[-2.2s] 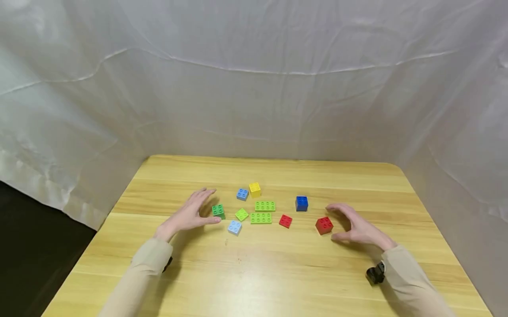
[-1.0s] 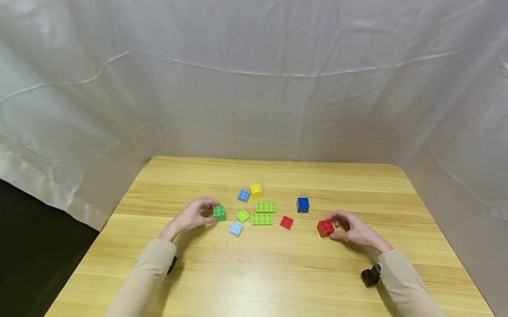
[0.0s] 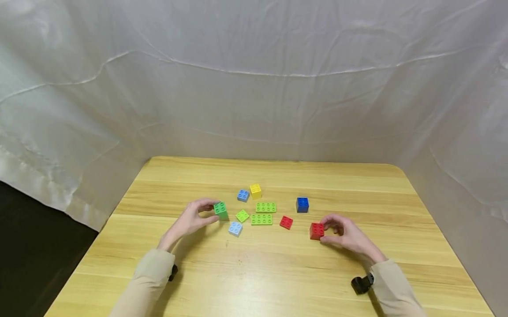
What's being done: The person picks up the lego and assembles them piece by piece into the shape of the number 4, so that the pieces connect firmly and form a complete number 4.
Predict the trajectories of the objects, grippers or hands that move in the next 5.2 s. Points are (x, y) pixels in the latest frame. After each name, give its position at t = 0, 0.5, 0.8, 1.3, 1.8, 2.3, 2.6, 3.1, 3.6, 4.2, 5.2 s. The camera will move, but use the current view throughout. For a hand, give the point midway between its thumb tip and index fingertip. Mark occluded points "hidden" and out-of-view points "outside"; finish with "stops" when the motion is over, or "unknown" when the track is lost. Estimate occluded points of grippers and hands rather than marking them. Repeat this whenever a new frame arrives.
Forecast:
green square brick: (221, 210) (227, 209) (235, 212) (251, 218) (259, 223) (269, 227) (275, 231) (282, 233) (285, 234) stops
tall red square brick: (317, 231) (313, 232) (310, 232) (304, 235) (297, 237) (289, 239) (288, 239) (286, 243) stops
left hand: (221, 211) (227, 210) (235, 213) (251, 220) (259, 224) (269, 228) (274, 232) (281, 233) (284, 233) stops
right hand: (322, 232) (317, 233) (315, 233) (310, 236) (302, 239) (294, 240) stops

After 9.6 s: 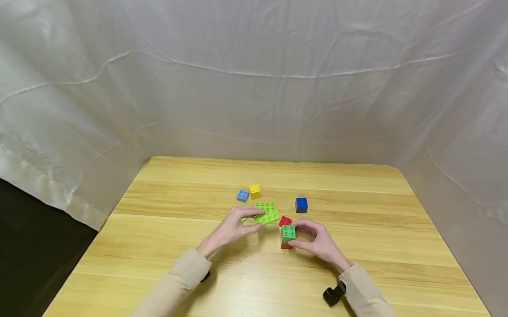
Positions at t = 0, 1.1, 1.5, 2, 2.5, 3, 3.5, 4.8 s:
long lime green plate: (267, 217) (279, 227) (283, 229) stops
left hand: (265, 220) (277, 228) (279, 229) (280, 231) (281, 231) (281, 232) (281, 232) (263, 209)

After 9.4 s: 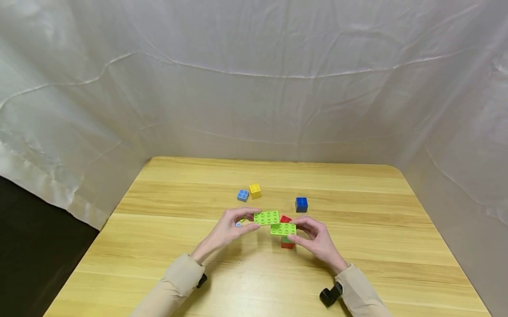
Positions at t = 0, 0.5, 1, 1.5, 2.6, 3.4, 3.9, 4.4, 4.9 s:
left hand: (261, 220) (264, 224) (266, 226) (266, 226) (267, 227) (280, 227) stops

